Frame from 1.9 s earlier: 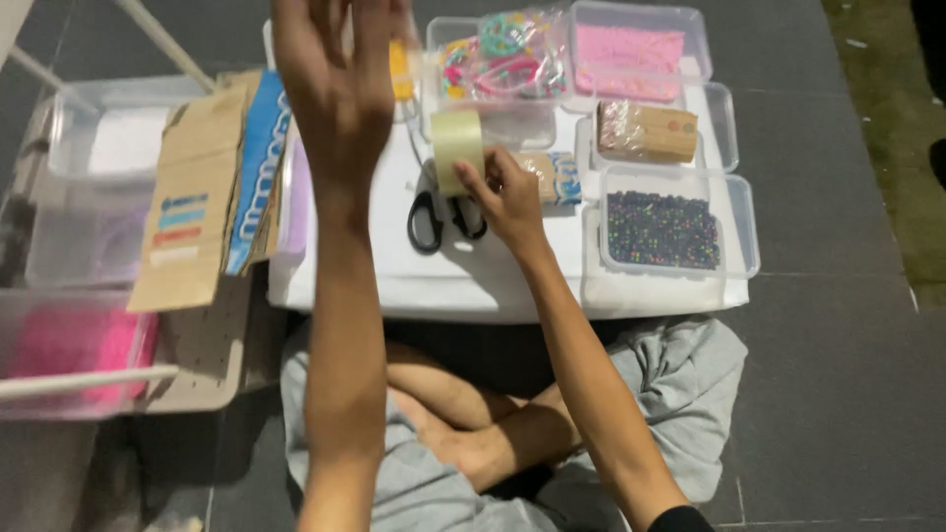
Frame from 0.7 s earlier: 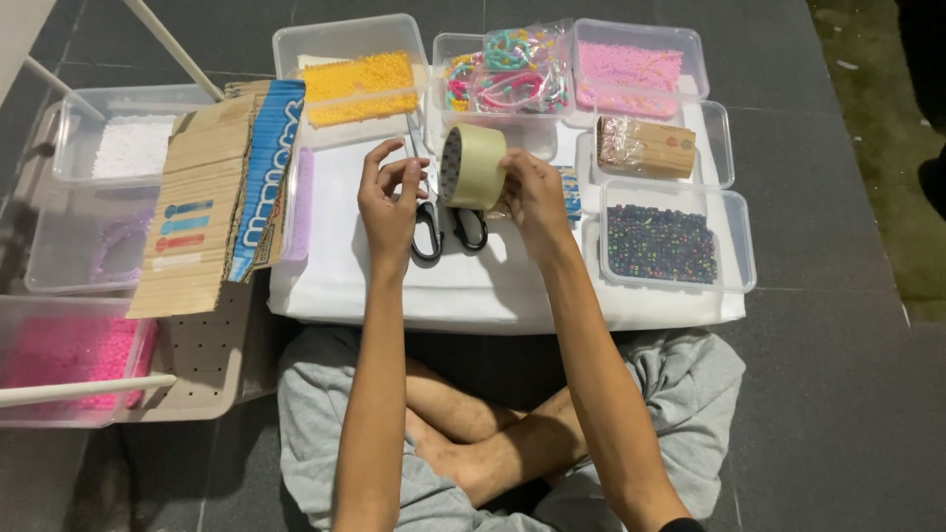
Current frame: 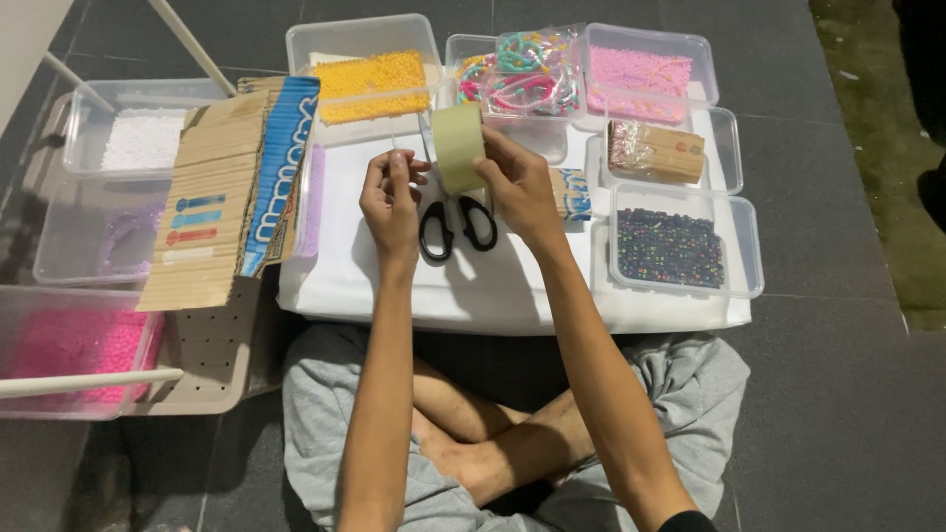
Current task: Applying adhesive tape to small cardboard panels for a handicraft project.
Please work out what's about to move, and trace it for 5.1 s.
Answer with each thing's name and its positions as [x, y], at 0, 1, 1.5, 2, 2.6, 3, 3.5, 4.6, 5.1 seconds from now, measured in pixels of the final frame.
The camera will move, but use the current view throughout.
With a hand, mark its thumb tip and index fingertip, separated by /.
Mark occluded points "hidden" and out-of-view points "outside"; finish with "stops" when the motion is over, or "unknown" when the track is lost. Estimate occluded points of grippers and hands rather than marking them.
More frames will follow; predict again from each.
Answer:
roll of clear packing tape: [457, 148] [439, 162] stops
black-handled scissors: [451, 208] [451, 208] [451, 208] [451, 208] [451, 208] [451, 208] [451, 208] [493, 272] [553, 258]
left hand: [397, 154]/[412, 154] [452, 177]/[445, 168] [478, 194]/[477, 191] [485, 201]/[482, 194] [477, 192]/[469, 183] [472, 187]/[467, 181] [494, 192]/[479, 173] [455, 152]/[450, 139] [465, 161]/[460, 153]
right hand: [470, 160]/[467, 121] [468, 200]/[473, 183] [476, 221]/[479, 191] [483, 236]/[488, 229] [498, 247]/[496, 241] [542, 247]/[543, 219] [499, 237]/[504, 230] [501, 325]/[509, 261] [523, 341]/[564, 268]

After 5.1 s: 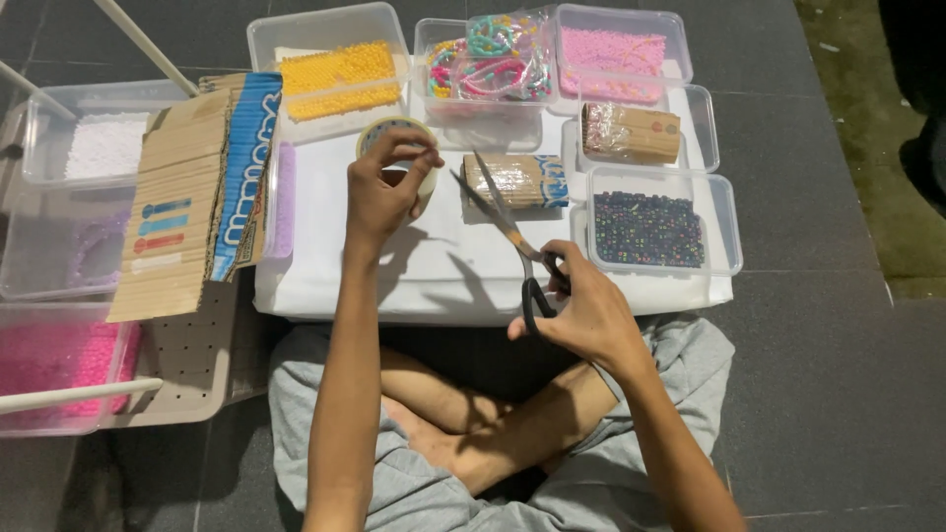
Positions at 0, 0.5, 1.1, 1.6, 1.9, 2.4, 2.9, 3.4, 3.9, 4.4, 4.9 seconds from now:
black-handled scissors: [519, 245] [505, 248] [508, 241] [502, 237] [513, 224] [475, 211] [484, 236] stops
left hand: [437, 151]/[431, 143] [449, 176]/[464, 168] [409, 115]/[399, 103] [458, 169]/[434, 124] [426, 173]/[410, 116] [431, 181]/[430, 114] [464, 169]/[464, 120] [487, 195]/[482, 159] [495, 182]/[469, 107] [503, 191]/[492, 136] [502, 226]/[487, 142]
right hand: [504, 331]/[543, 256] [492, 315]/[531, 254] [495, 284]/[513, 249] [480, 284]/[501, 246] [481, 266]/[513, 235] [456, 247]/[478, 227] [475, 192]/[477, 189] [530, 185]/[530, 190] [545, 159]/[544, 168] [534, 138]/[537, 142] [513, 192]/[521, 194]

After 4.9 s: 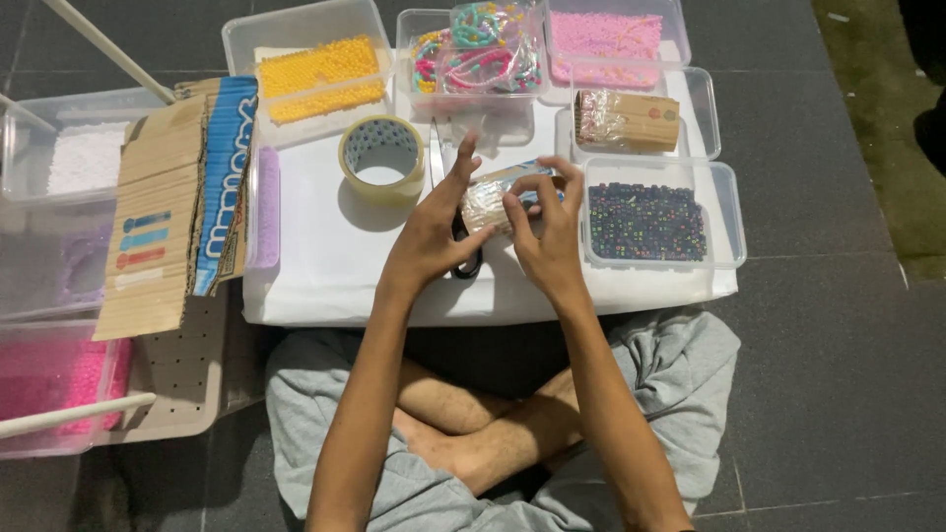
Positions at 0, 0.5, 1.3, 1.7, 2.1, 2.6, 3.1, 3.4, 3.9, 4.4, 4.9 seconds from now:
small folded cardboard with blue print: [506, 197] [500, 192] [507, 189] [511, 189] [514, 182] [509, 166] [507, 181] [505, 187] [499, 190] [502, 196] [494, 191]
left hand: [494, 226]/[474, 141] [485, 219]/[456, 131] [491, 200]/[449, 126] [490, 200]/[449, 127] [488, 180]/[464, 117] [488, 166]/[497, 150] [481, 165]/[492, 150] [505, 167]/[512, 156] [493, 166]/[499, 156] [481, 177]/[481, 156] [488, 198]/[463, 165]
right hand: [504, 192]/[512, 194] [493, 191]/[498, 187] [494, 213]/[498, 211] [500, 219]/[504, 211] [500, 226]/[496, 200] [509, 225]/[506, 192] [506, 189]/[505, 172] [498, 189]/[498, 166] [496, 177]/[491, 159] [511, 169]/[512, 160] [492, 177]/[497, 172]

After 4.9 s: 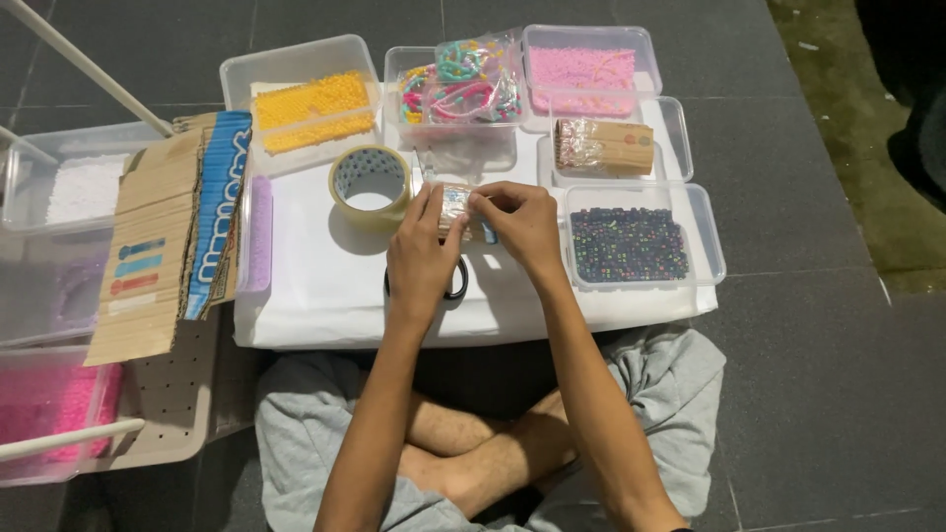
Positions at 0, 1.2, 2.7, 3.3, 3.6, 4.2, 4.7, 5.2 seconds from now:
roll of clear packing tape: [371, 186] [371, 186] [415, 202] [390, 188] [388, 192] [393, 189] [397, 193] [392, 201]
small folded cardboard with blue print: [470, 213] [478, 208] [494, 207] stops
left hand: [464, 220]/[441, 188] [463, 197]/[451, 190] [431, 238]/[421, 234] [411, 228]/[400, 216] [400, 224]/[398, 222] [412, 237]/[398, 198] [394, 229]/[398, 202] [398, 232]/[409, 216]
right hand: [468, 200]/[473, 195] [469, 220]/[489, 195] [438, 210]/[437, 204] [423, 213]/[408, 194] [414, 222]/[407, 200] [414, 227]/[405, 209] [414, 221]/[400, 211] [413, 244]/[405, 229]

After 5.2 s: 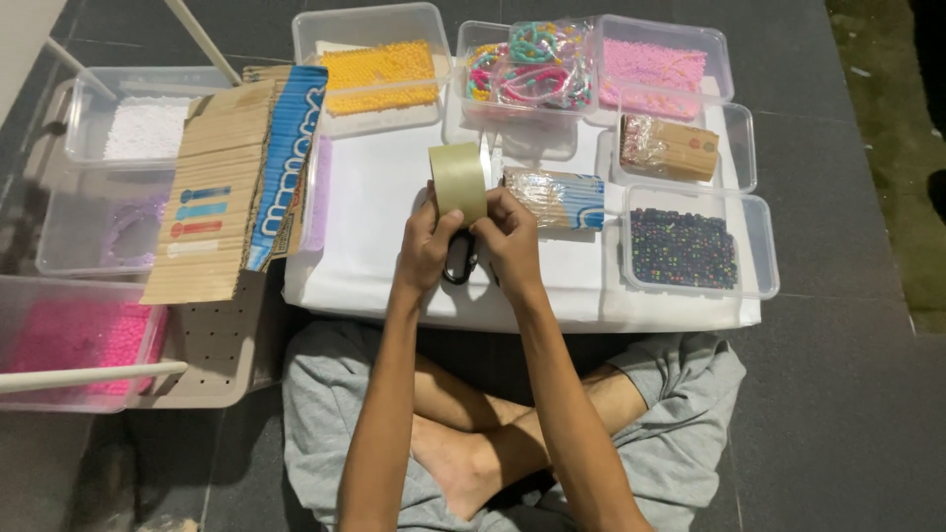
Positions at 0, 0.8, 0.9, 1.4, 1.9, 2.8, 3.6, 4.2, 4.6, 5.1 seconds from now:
right hand: [474, 228]/[469, 211] [475, 228]/[468, 209] [480, 219]/[472, 208] [476, 220]/[475, 204] [477, 219]/[472, 213] [469, 231]/[456, 216] [474, 217]/[477, 201] [491, 209]/[481, 209] stops

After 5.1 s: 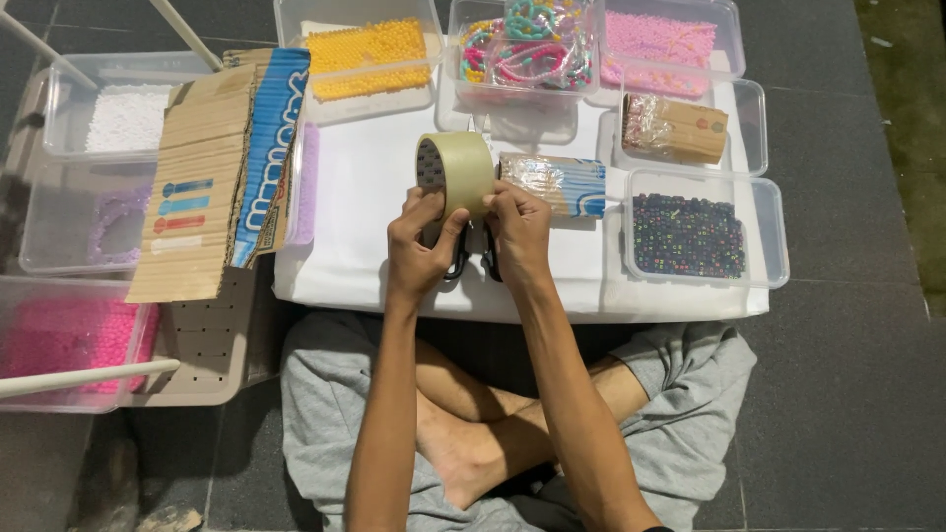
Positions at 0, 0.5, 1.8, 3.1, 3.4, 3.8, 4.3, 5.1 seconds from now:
left hand: [468, 211]/[468, 195] [464, 211]/[464, 190] [453, 207]/[446, 183] [461, 210]/[455, 190] [461, 210]/[455, 194] [468, 210]/[457, 205] [467, 212]/[455, 217] [473, 215]/[459, 222]
right hand: [485, 198]/[475, 185] [484, 207]/[473, 195] [476, 203]/[471, 175] [468, 209]/[479, 193] [473, 199]/[476, 187] [493, 201]/[501, 181] [480, 202]/[487, 193] [488, 193]/[488, 183]

